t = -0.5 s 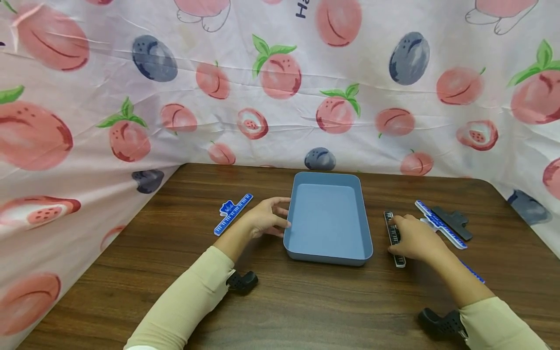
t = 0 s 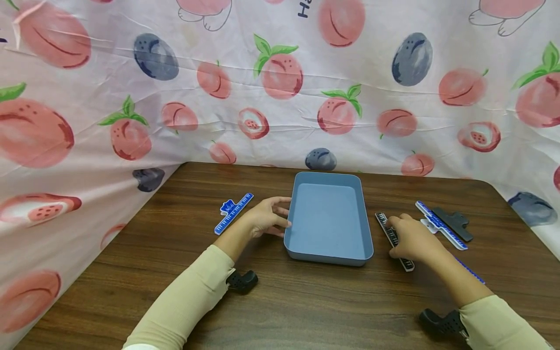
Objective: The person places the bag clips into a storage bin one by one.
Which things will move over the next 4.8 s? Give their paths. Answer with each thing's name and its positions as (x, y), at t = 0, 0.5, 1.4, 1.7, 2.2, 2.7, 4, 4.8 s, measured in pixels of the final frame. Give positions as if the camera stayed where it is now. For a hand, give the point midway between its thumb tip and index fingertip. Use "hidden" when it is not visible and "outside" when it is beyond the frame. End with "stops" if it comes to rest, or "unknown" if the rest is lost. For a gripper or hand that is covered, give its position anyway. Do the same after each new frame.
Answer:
black piano-key clip: (396, 241) (393, 231) (379, 210) (368, 207) (351, 201) (342, 202) (337, 208) (337, 208)
right hand: (378, 240) (375, 229) (362, 210) (351, 206) (336, 200) (326, 201) (323, 206) (320, 200)

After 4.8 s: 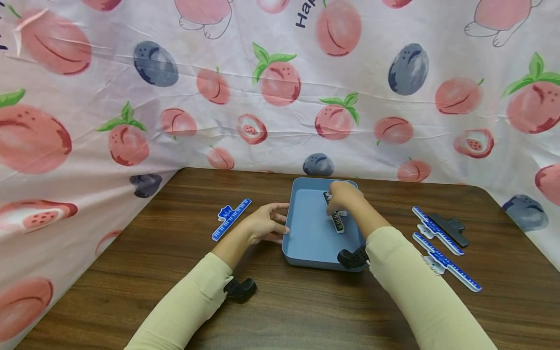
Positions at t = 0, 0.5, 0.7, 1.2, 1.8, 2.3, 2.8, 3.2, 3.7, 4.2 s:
right hand: (319, 203) (321, 202) (323, 202) (329, 205) (337, 208) (354, 214) (373, 221) (386, 226) (404, 239) (417, 248)

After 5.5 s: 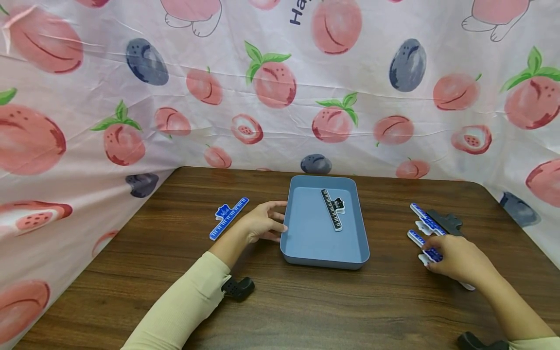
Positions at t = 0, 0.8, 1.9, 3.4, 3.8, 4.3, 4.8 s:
blue and white piano-key clip: (440, 260) (431, 250) (403, 231) (347, 206) (338, 201) (333, 203) (330, 212)
right hand: (413, 257) (404, 248) (377, 230) (324, 206) (317, 202) (311, 202) (310, 212)

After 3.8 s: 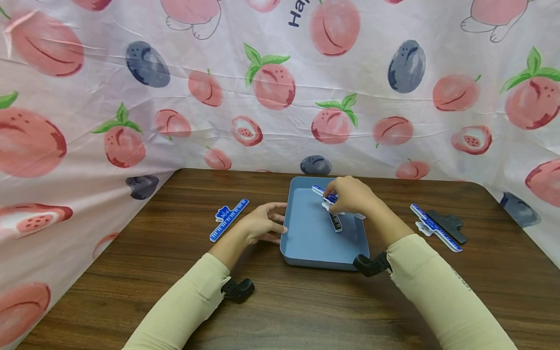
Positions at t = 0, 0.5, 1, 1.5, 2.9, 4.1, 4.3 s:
blue and white piano-key clip: (338, 202) (333, 204) (330, 213) (328, 218) stops
right hand: (316, 203) (311, 204) (309, 214) (308, 220) (306, 217) (321, 221) (324, 221)

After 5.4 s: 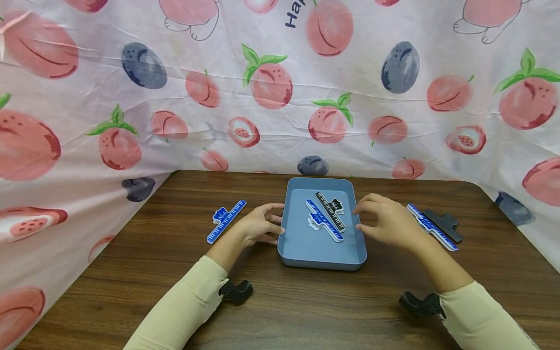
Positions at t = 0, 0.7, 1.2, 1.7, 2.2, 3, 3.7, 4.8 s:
blue and white piano-key clip: (431, 227) (431, 227) (431, 227) (431, 227) (431, 227) (431, 226) (427, 226) (414, 213)
right hand: (345, 221) (364, 218) (379, 217) (398, 216) (410, 211) (403, 219) (401, 221) (389, 209)

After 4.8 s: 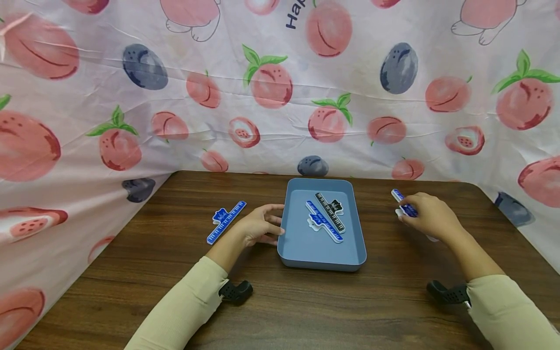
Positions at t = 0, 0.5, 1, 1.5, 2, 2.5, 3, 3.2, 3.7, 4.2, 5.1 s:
blue and white piano-key clip: (414, 215) (406, 210) (396, 207) (386, 205) (370, 204) (354, 201) (338, 201) (332, 204) (326, 210) (322, 213) (321, 213)
right hand: (389, 211) (380, 206) (372, 204) (361, 203) (345, 205) (330, 202) (315, 200) (309, 201) (302, 207) (299, 207) (304, 209)

